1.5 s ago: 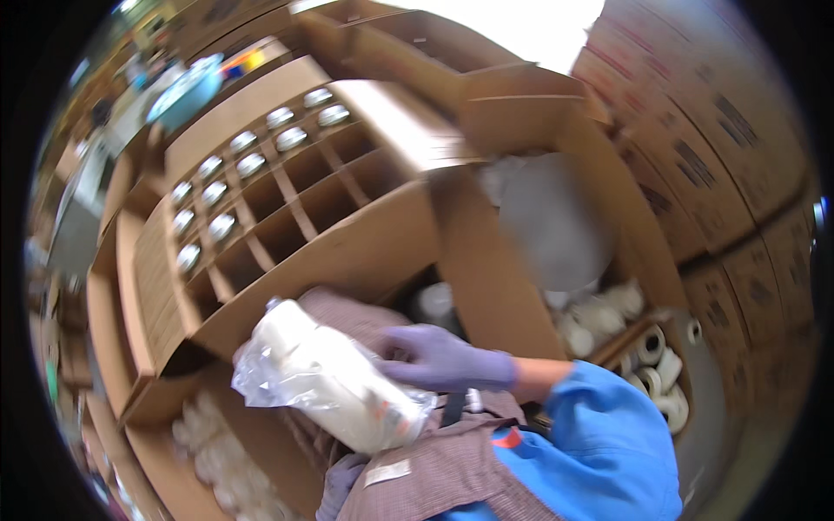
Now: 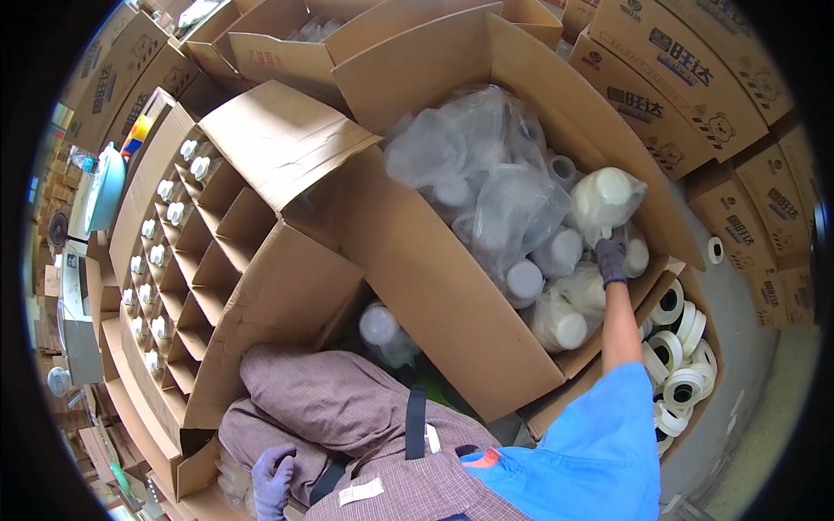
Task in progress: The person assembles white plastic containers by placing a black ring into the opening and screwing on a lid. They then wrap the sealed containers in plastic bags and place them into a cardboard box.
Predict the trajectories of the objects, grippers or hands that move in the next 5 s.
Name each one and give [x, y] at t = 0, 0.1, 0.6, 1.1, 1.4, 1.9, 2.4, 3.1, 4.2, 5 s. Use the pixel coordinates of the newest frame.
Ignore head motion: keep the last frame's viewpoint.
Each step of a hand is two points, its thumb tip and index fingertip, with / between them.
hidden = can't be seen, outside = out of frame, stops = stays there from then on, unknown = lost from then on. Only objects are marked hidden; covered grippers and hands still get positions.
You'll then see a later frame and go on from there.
cream container in plastic bag: [605, 203] [589, 212] [606, 209] [606, 209] [606, 209] [606, 209] [606, 209] [606, 209] hidden hidden
white plastic container with handle: [558, 251] [558, 251] [558, 251] [545, 252] [554, 258] [449, 321] [233, 484] [250, 471] [214, 485] [196, 462]
clear plastic bag: [553, 258] [553, 258] [553, 258] [541, 251] [551, 255] [471, 239] [207, 474] [230, 471] [546, 245] [485, 310]
silver glass flask liner: [163, 330] [163, 330] [163, 330] [163, 330] [163, 330] [163, 330] [163, 330] [163, 330] [163, 330] [185, 313]
left hand: [290, 464]/[292, 454] [289, 453]/[291, 443] [242, 430]/[221, 414] [253, 431]/[227, 416] [253, 428]/[233, 416] [219, 418]/[205, 409] [234, 483]/[228, 449] [233, 501]/[232, 490] [238, 499]/[233, 492] [236, 466]/[211, 439]
right hand: [594, 234]/[595, 227] [607, 245]/[608, 245] [574, 231]/[581, 224] [552, 216]/[561, 216] [577, 222]/[583, 212] [609, 264]/[611, 262] [291, 403]/[277, 382] [354, 475]/[321, 418] [575, 180]/[573, 166] [186, 310]/[173, 292]

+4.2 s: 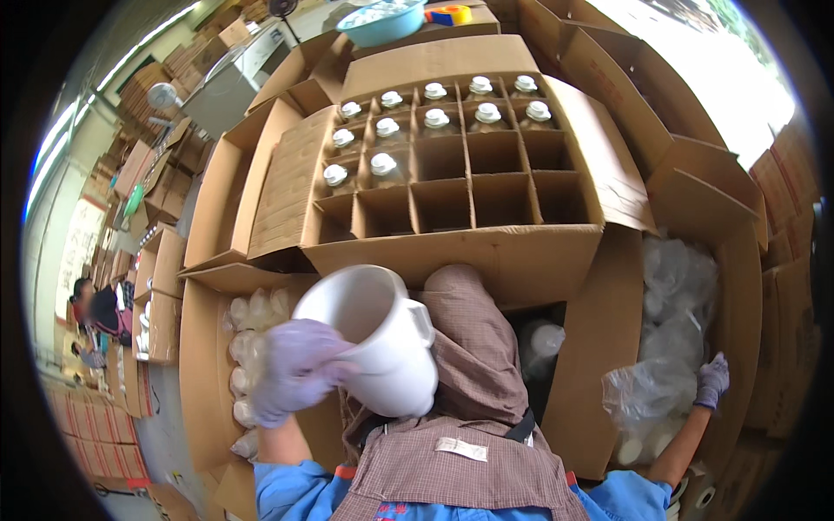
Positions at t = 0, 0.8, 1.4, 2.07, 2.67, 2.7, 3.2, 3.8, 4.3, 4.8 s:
white plastic container with handle: [374, 343] [372, 306] [373, 325] [437, 358] [497, 383] [499, 383] [535, 372] [541, 367] [560, 347] [570, 374]
clear plastic bag: [648, 393] [624, 398] [564, 404] [564, 404] [564, 404] [564, 404] [564, 404] [564, 404] [564, 404] hidden
silver glass flask liner: [384, 171] [416, 171] [361, 208] [439, 301] [446, 351] [446, 354] [450, 384] [433, 352] hidden hidden
left hand: [374, 373]/[361, 357] [405, 343]/[405, 299] [346, 205]/[392, 190] [419, 327]/[425, 265] [394, 387]/[408, 374] [394, 384]/[410, 375] [386, 395]/[401, 387] [433, 371]/[409, 319] [424, 344]/[419, 318] [405, 340]/[431, 340]
right hand: [705, 373]/[711, 364] [412, 169]/[414, 145] [407, 276]/[351, 234] [473, 328]/[463, 280] [552, 382]/[556, 354] [553, 384]/[555, 358] [554, 400]/[566, 372] [426, 399]/[431, 350] [514, 387]/[547, 334] [555, 416]/[556, 352]

